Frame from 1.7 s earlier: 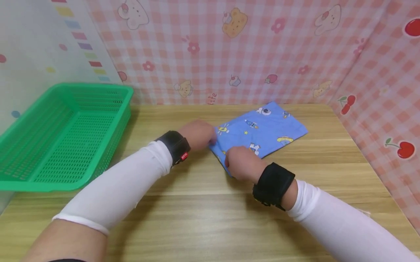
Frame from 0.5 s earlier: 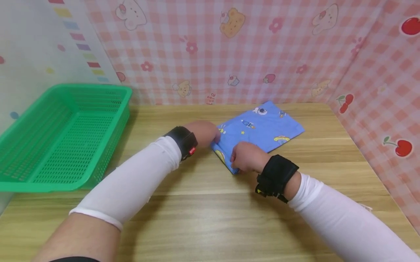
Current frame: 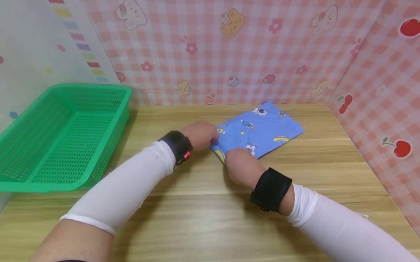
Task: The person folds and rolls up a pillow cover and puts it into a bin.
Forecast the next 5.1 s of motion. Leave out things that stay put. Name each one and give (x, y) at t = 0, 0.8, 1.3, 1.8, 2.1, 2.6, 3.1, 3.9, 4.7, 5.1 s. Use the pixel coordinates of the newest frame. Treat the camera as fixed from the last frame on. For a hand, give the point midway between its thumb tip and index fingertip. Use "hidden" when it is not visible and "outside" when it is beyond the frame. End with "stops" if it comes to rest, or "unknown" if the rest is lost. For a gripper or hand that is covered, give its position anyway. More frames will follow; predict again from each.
blue patterned pillow cover: (257, 132) (244, 133) (206, 141) (206, 146) (206, 145) stops
left hand: (208, 143) (200, 152) (188, 178) (191, 183) (189, 180) (185, 179) (185, 182) (184, 182) (185, 174) (185, 170)
right hand: (229, 164) (224, 170) (222, 180) (229, 185) (229, 183) (228, 178) (228, 176) (227, 180) (226, 172) (225, 170)

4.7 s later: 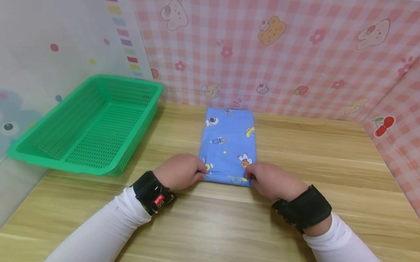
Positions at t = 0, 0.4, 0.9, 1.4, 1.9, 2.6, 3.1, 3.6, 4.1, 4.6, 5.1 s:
left hand: (205, 175) (206, 172) (208, 176) (211, 174) (211, 173) (214, 168) (214, 170) (213, 171) (211, 170) (212, 168) (213, 165)
right hand: (246, 179) (246, 177) (244, 176) (243, 179) (242, 178) (241, 171) (240, 172) (239, 175) (240, 173) stops

